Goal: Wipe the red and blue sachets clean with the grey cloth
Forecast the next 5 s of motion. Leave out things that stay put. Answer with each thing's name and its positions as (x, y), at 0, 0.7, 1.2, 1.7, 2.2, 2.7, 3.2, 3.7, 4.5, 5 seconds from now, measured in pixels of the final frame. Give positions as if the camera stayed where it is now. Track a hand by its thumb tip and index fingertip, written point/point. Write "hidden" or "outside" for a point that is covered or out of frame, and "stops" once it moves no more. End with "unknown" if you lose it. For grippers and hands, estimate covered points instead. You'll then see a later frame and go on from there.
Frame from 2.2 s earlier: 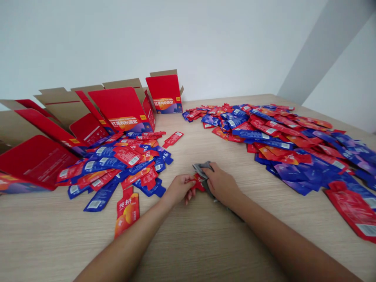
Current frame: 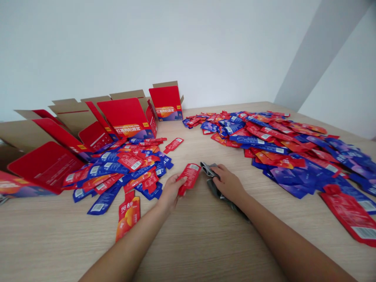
grey cloth: (213, 180) hidden hidden (202, 182) (206, 177) (225, 174) (224, 169) (200, 187) (215, 175) (220, 176)
red sachet: (189, 178) (115, 160) stops
blue sachet: hidden hidden hidden (209, 172) (198, 178) (205, 174) (206, 175) (207, 175) (202, 179) (160, 154)
left hand: (188, 175)/(186, 176) (218, 141)/(220, 143) unknown

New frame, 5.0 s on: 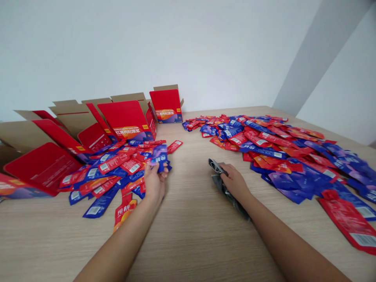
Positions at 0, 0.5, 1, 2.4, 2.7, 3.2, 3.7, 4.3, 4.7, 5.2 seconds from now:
grey cloth: (219, 180) (232, 173) (233, 170) (225, 179) (223, 179) (198, 188) (215, 177) (226, 178) (226, 180) (212, 178)
blue sachet: (159, 157) (148, 181) stops
blue sachet: hidden hidden hidden (209, 177) (208, 177) (207, 176) (199, 178) (204, 180) (203, 175) (199, 182)
left hand: (165, 163)/(162, 166) (209, 157)/(209, 158) (235, 149)/(237, 151) (196, 182)/(198, 181) (199, 182)/(197, 182) (195, 185)/(192, 181) (195, 181)/(190, 178) (196, 180)/(197, 179) (192, 181)/(196, 179) (197, 185)/(190, 180)
right hand: (223, 173)/(215, 166) (235, 163)/(231, 159) (240, 161)/(238, 155) (225, 171)/(219, 163) (224, 172)/(222, 165) (203, 189)/(197, 179) (217, 179)/(210, 168) (229, 172)/(223, 166) (229, 170)/(223, 161) (216, 178)/(209, 172)

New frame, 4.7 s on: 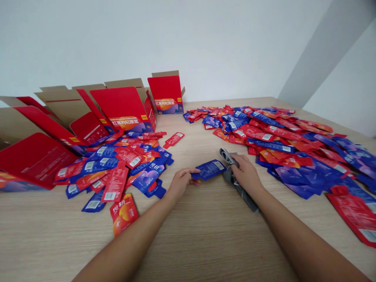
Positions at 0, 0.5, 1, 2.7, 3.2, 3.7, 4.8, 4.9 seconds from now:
grey cloth: (231, 174) (216, 172) (207, 173) (236, 166) (236, 166) (197, 176) (237, 174) (234, 174)
blue sachet: (208, 170) (204, 177) (200, 179) (127, 181) stops
red sachet: hidden hidden hidden hidden (240, 139) (214, 171) (209, 181) (208, 180)
right hand: (234, 164)/(227, 155) (220, 173)/(213, 166) (216, 177)/(206, 170) (239, 156)/(237, 145) (239, 156)/(236, 145) (205, 184)/(196, 173) (235, 161)/(229, 154) (232, 162)/(226, 154)

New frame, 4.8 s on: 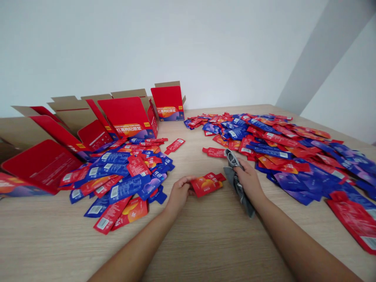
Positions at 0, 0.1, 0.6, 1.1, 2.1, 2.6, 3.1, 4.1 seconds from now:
grey cloth: (236, 179) (233, 179) (216, 180) (217, 177) (224, 178) (217, 172) (221, 175) (225, 176)
red sachet: (207, 184) (206, 184) (205, 191) (205, 187) (121, 179) stops
red sachet: (215, 152) (215, 152) (215, 152) (215, 152) (215, 152) (216, 163) (201, 183) (205, 186)
left hand: (193, 183)/(196, 178) (194, 184)/(196, 178) (199, 187)/(192, 179) (198, 186)/(192, 179) (198, 149)/(198, 150) (213, 168)/(212, 170) (194, 185)/(191, 187) (191, 190)/(196, 183)
right hand: (234, 166)/(228, 159) (231, 167)/(225, 160) (221, 181)/(213, 174) (220, 180)/(213, 175) (226, 169)/(220, 163) (223, 174)/(215, 163) (224, 176)/(216, 170) (228, 170)/(220, 161)

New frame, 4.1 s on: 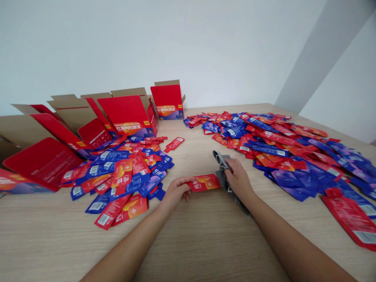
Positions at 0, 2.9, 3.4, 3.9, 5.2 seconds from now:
grey cloth: (224, 174) (214, 166) (219, 173) (216, 175) (212, 178)
red sachet: (204, 183) (95, 229) stops
right hand: (227, 168)/(219, 160) (219, 175)/(210, 162) (222, 177)/(215, 170) (219, 178)/(212, 172) (217, 181)/(208, 171)

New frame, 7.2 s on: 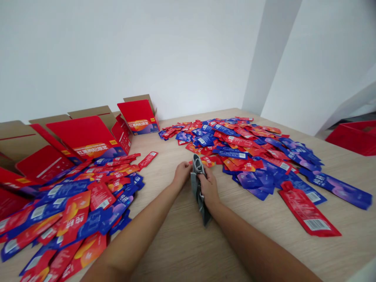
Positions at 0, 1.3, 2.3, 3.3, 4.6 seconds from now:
grey cloth: hidden (190, 188) (176, 197) (190, 193) (190, 193)
red sachet: (207, 162) (170, 199) (170, 199) (128, 176) (113, 178)
left hand: (194, 165)/(191, 170) (166, 197)/(163, 202) (167, 196)/(167, 199) (130, 186)/(132, 189) (168, 181)/(164, 185)

